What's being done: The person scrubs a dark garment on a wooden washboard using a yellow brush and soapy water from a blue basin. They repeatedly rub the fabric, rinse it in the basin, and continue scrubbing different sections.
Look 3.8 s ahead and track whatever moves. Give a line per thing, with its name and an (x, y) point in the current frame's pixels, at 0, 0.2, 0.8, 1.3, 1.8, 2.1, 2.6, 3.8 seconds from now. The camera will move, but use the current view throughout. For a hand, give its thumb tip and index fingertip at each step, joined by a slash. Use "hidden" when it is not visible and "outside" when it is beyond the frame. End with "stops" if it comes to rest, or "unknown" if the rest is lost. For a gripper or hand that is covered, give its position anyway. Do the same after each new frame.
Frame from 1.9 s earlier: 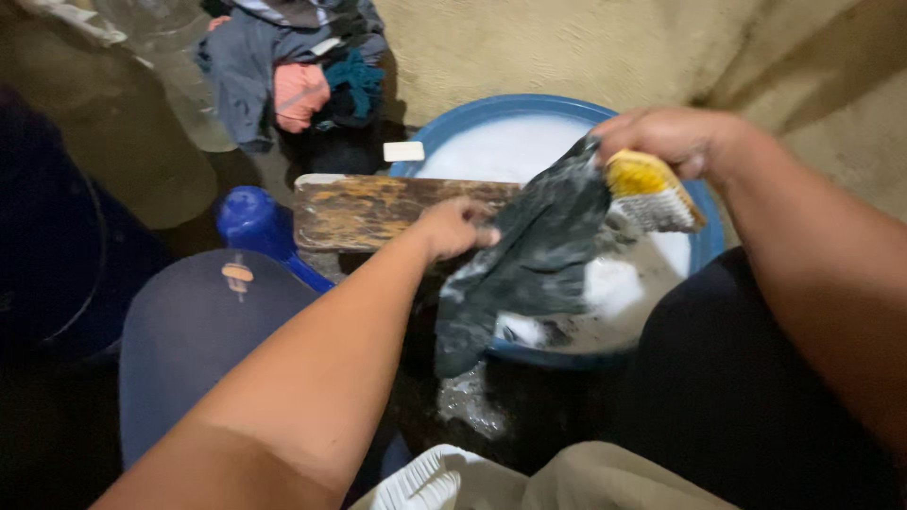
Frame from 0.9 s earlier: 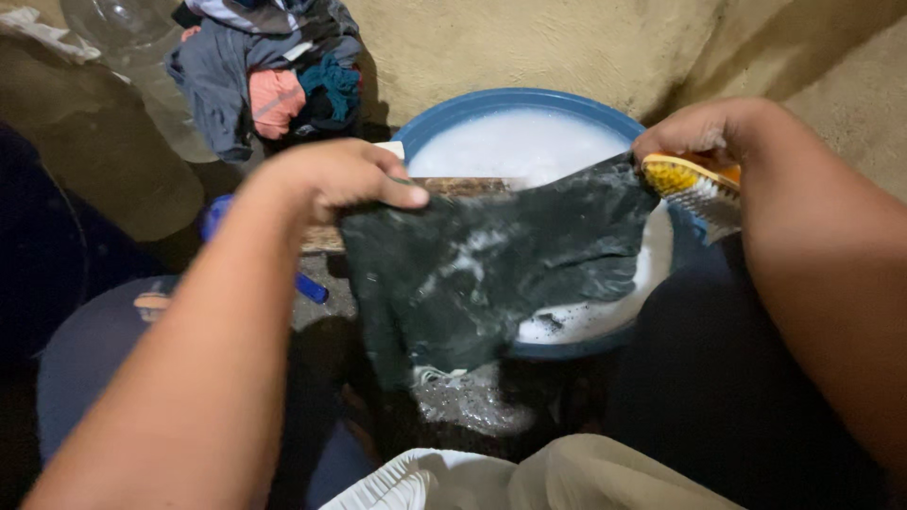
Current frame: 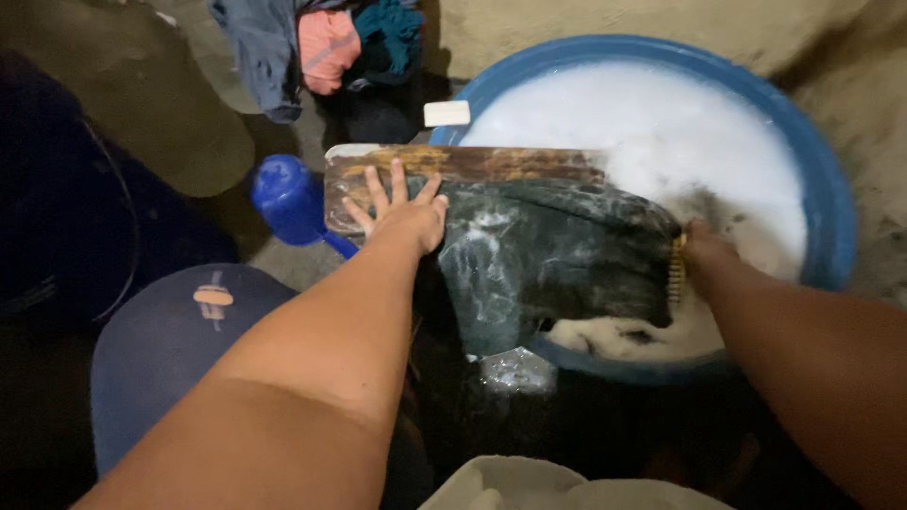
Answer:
dark garment with white stripes: (539, 255) (528, 254) (502, 260) (515, 264) (523, 265) (526, 257) (540, 225) (503, 241)
yellow scrub brush: (679, 272) (655, 240) (563, 195) (586, 195) (560, 201) (641, 226) (683, 181) (613, 177)
left hand: (439, 200)/(432, 176) (448, 199)/(428, 175) (465, 216)/(430, 174) (470, 225)/(435, 182) (472, 225)/(444, 185) (466, 219)/(459, 180) (431, 164)/(421, 173) (410, 190)/(391, 180)
right hand: (665, 197)/(692, 203) (642, 192)/(654, 186) (526, 165)/(533, 161) (516, 162)/(526, 168) (546, 135)/(552, 155) (621, 160)/(625, 174) (637, 119)/(658, 127) (536, 164)/(536, 157)

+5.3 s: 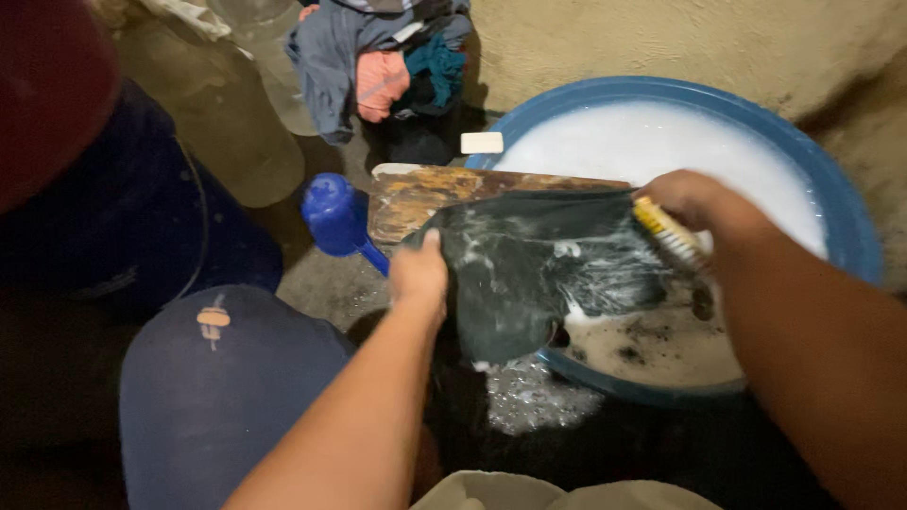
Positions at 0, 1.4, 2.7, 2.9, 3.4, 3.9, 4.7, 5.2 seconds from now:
dark garment with white stripes: (539, 266) (499, 258) (511, 243) (537, 219) (510, 250) (498, 238) (500, 243) (486, 248)
yellow scrub brush: (670, 235) (518, 206) (621, 206) (465, 193) (486, 186) (573, 180) (635, 269) (655, 254)
left hand: (438, 229)/(425, 250) (397, 200)/(368, 197) (401, 196)/(381, 197) (403, 199)/(383, 196) (404, 197)/(386, 198) (403, 196)/(384, 195) (377, 198)/(346, 223) (368, 215)/(385, 229)
right hand: (628, 186)/(630, 195) (469, 194)/(479, 198) (551, 183)/(559, 184) (442, 171)/(446, 176) (456, 174)/(456, 167) (522, 165)/(531, 161) (607, 241)/(604, 224) (630, 204)/(627, 210)

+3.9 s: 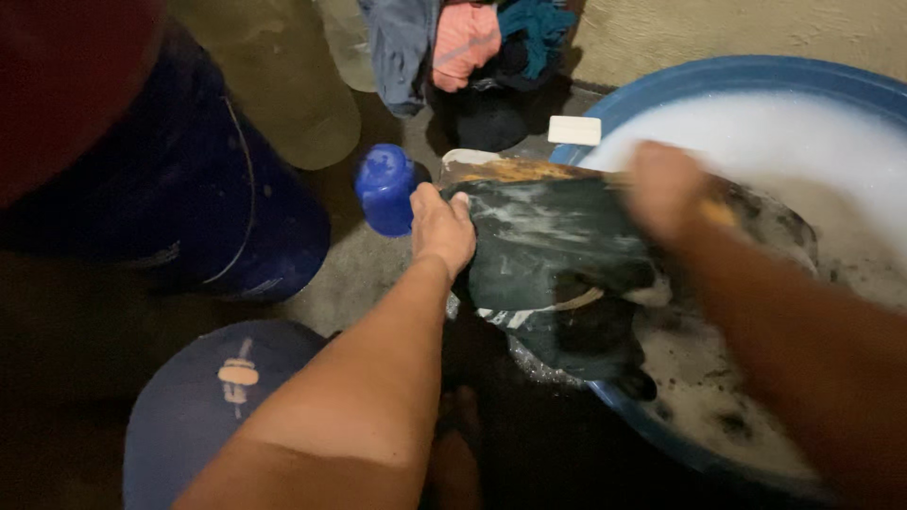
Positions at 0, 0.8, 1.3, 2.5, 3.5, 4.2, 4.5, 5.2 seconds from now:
dark garment with white stripes: (574, 262) (578, 273) (561, 277) (593, 293) (577, 282) (578, 287) (603, 286) (563, 279)
yellow scrub brush: (680, 201) (744, 326) (783, 318) (834, 328) (673, 225) (542, 193) (778, 244) (688, 228)
left hand: (464, 198)/(441, 193) (436, 203)/(395, 225) (423, 222)/(438, 235) (513, 226)/(456, 189) (493, 228)/(472, 189) (505, 224)/(486, 181) (501, 225)/(477, 185) (475, 213)/(427, 180)
right hand: (615, 173)/(627, 169) (715, 287)/(711, 261) (763, 251)/(754, 256) (828, 243)/(851, 262) (617, 214)/(607, 194) (510, 174)/(503, 164) (677, 209)/(690, 211) (631, 200)/(629, 195)

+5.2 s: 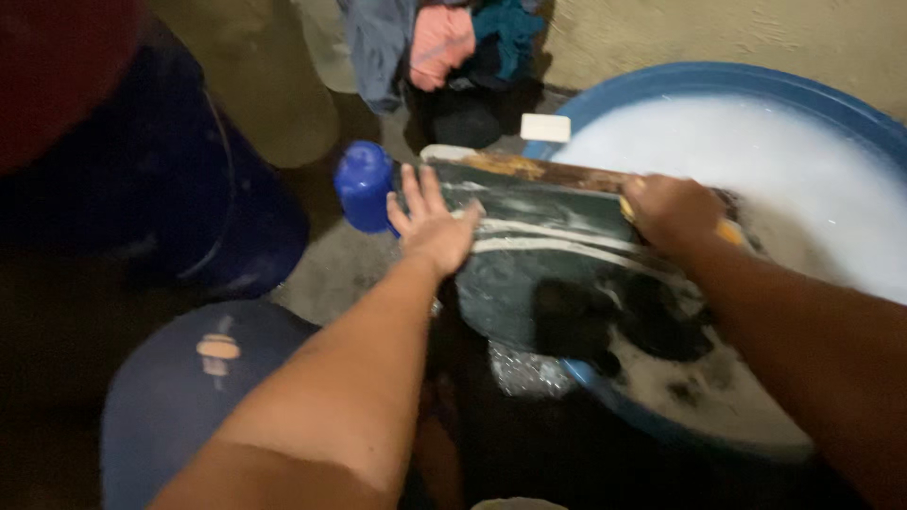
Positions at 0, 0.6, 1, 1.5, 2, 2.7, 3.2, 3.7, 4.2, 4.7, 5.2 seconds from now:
dark garment with white stripes: (560, 269) (556, 261) (552, 265) (543, 225) (580, 256) (584, 270) (558, 269) (549, 281) (576, 265) (660, 246) (655, 294)
yellow scrub brush: (680, 222) (647, 219) (534, 179) (451, 171) (763, 307) (771, 258) (703, 250) (605, 228) (743, 298) (767, 343) (883, 297)
left hand: (477, 204)/(431, 171) (435, 192)/(419, 176) (461, 177)/(462, 160) (448, 187)/(452, 174) (456, 202)/(424, 216) (436, 173)/(396, 193) (475, 214)/(420, 187) (475, 219)/(428, 193) (477, 208)/(414, 204) (707, 56)/(698, 74) (511, 75)/(520, 91)
right hand: (626, 195)/(625, 190) (572, 166)/(572, 161) (484, 164)/(477, 156) (418, 157)/(423, 155) (720, 255)/(742, 258) (767, 182)/(788, 196) (613, 213)/(609, 209) (549, 197)/(545, 193) (713, 257)/(708, 234) (741, 293)/(747, 265) (865, 216)/(878, 237)

